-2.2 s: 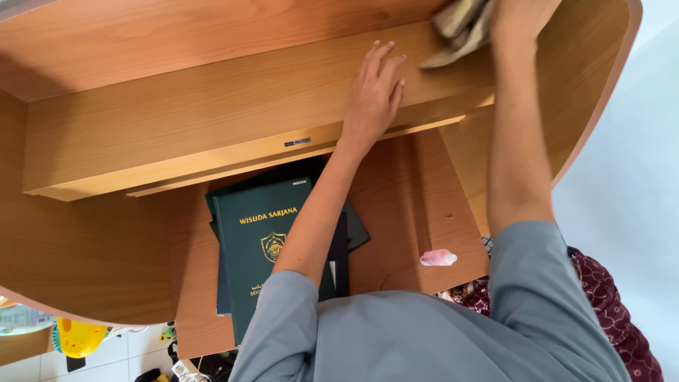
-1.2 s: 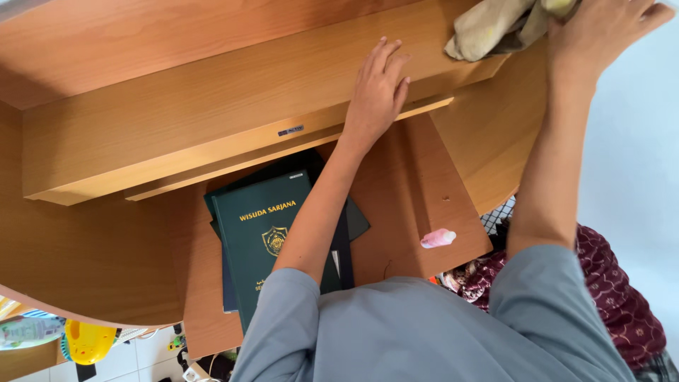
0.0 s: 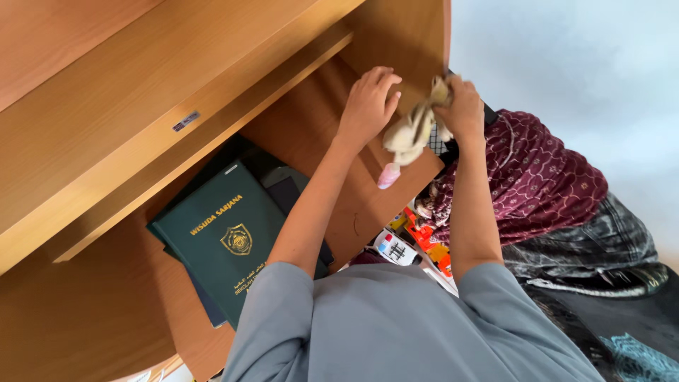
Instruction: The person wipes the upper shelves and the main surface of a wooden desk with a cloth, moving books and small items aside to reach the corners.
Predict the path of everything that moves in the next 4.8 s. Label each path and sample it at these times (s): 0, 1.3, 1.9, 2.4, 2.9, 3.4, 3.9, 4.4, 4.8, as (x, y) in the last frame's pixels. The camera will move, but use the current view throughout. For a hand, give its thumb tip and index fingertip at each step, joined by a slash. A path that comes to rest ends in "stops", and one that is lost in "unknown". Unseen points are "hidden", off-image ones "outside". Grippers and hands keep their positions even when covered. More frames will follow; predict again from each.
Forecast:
beige cleaning cloth: (417, 125) (429, 103) (411, 32) outside (387, 10) outside (351, 15) (231, 105) (98, 206)
left hand: (397, 92)/(397, 76) (414, 113)/(407, 93) (375, 50)/(368, 27) (362, 16)/outside (350, 13)/outside (350, 24)/(346, 14) (291, 93)/(291, 84) (197, 175)/(197, 164) (96, 259)/(95, 245)
right hand: (433, 104)/(448, 81) (427, 90)/(447, 69) unknown

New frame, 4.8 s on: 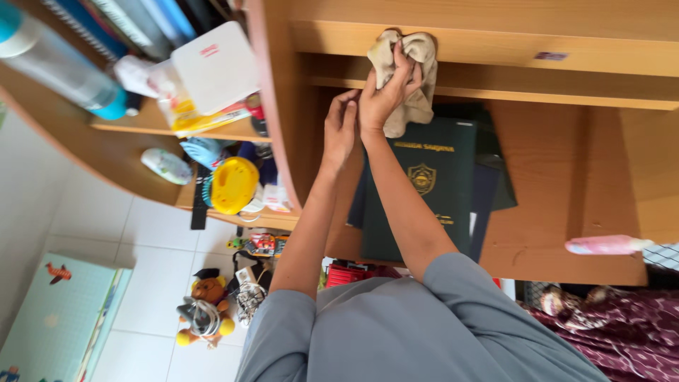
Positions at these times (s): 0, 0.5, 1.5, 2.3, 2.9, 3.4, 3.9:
beige cleaning cloth: (407, 70) (306, 59) (301, 64) (330, 110) (322, 129) (332, 68) (316, 24)
left hand: (352, 102)/(356, 92) (294, 127)/(316, 118) (307, 139)/(315, 131) (317, 146)/(329, 136) (317, 152)/(322, 145) (362, 120)/(317, 101) (361, 50)/(325, 17)
right hand: (375, 68)/(395, 47) (288, 74)/(290, 53) (301, 78)/(305, 46) (335, 87)/(331, 71) (323, 119)/(324, 100) (354, 52)/(356, 26) outside

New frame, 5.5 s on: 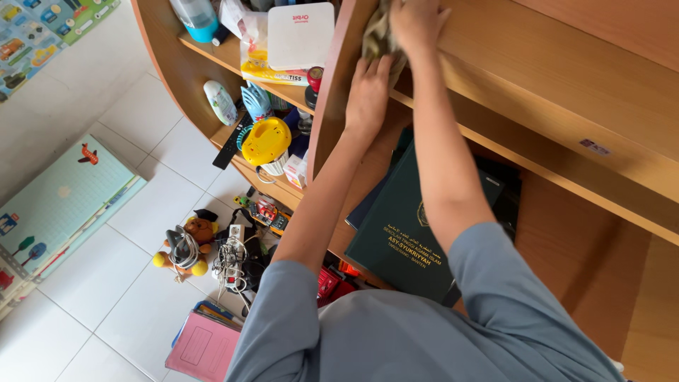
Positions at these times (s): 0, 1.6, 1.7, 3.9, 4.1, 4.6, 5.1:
beige cleaning cloth: (379, 40) outside outside outside (386, 17) (335, 90) (315, 137)
left hand: (378, 82)/(387, 61) (385, 29)/outside (387, 37)/outside (399, 36)/(405, 20) (386, 62)/(392, 48) (359, 149)/(360, 139) (341, 194)/(344, 182)

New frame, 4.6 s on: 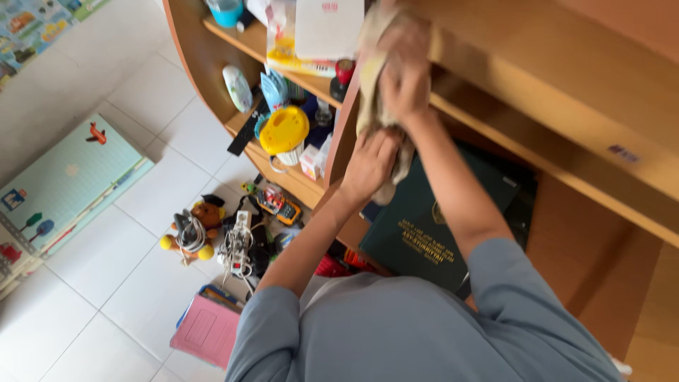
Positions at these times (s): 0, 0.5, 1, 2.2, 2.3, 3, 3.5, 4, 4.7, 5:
beige cleaning cloth: (377, 90) (348, 136) (336, 212) (332, 181) (331, 185) (386, 155) (379, 161) (330, 214) (382, 169) (374, 173)
left hand: (395, 150)/(398, 140) (370, 194)/(374, 182) (341, 251)/(349, 242) (319, 196)/(319, 184) (320, 204)/(321, 193) (378, 198)/(366, 178) (349, 212)/(352, 206) (308, 172)/(311, 170) (305, 179)/(309, 177) (304, 179)/(309, 178)
right hand: (387, 61)/(387, 47) (336, 123)/(343, 104) (321, 209)/(320, 198) (326, 178)/(336, 168) (324, 184)/(333, 177) (395, 122)/(423, 116) (369, 156)/(374, 143) (320, 220)/(321, 208) (377, 170)/(393, 142) (373, 175)/(379, 168)

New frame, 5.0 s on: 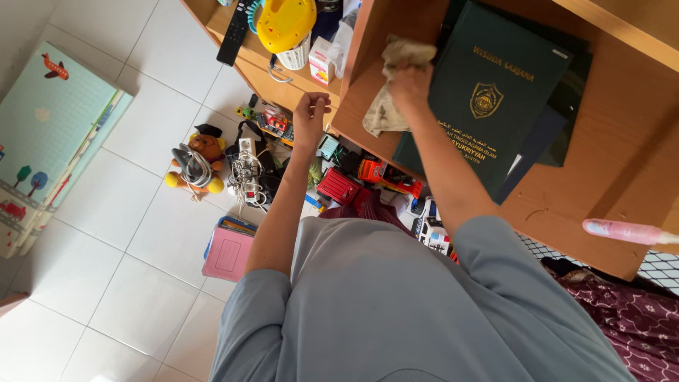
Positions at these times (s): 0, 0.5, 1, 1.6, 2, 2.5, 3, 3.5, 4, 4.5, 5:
beige cleaning cloth: (395, 83) (358, 187) (393, 56) (391, 48) (362, 90) (380, 93) (348, 132) (371, 103) (369, 143) (419, 28) (406, 24)
left hand: (322, 99)/(327, 98) (347, 109)/(352, 112) (372, 110)/(363, 89) (358, 121)/(360, 112) (334, 97)/(337, 89) (328, 93)/(330, 87) (336, 98)/(338, 91) (340, 100)/(344, 94) (361, 95)/(364, 91) (401, 95)/(397, 77) (412, 89)/(409, 60)
right hand: (394, 85)/(400, 75) (355, 166)/(354, 156) (408, 29)/(426, 8) (378, 62)/(394, 44) (358, 103)/(356, 86) (388, 93)/(387, 79) (342, 148)/(337, 136) (366, 117)/(361, 101) (380, 133)/(372, 125) (437, 23)/outside outside

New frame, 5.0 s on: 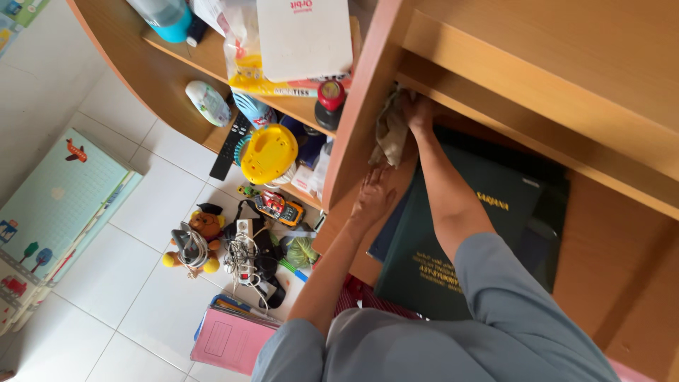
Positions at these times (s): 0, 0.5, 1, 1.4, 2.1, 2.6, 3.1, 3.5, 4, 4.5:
beige cleaning cloth: (393, 127) (393, 134) (384, 131) (363, 160) (332, 251) (346, 237) (329, 241) (360, 215) (368, 196) (365, 193)
left hand: (395, 191)/(392, 166) (395, 195)/(394, 171) (392, 203)/(391, 179) (369, 224)/(369, 204) (338, 250)/(320, 218) (332, 254)/(329, 239) (339, 230)/(340, 225) (355, 200)/(346, 183) (370, 230)/(363, 197) (355, 221)/(364, 206)
right hand: (400, 88)/(415, 74) (399, 89)/(412, 76) (387, 121)/(394, 103) (359, 162)/(367, 149) (343, 219)/(343, 214) (393, 197)/(368, 196) (352, 247)/(359, 221) (385, 179)/(385, 173) (358, 174)/(384, 144) (365, 181)/(369, 163)

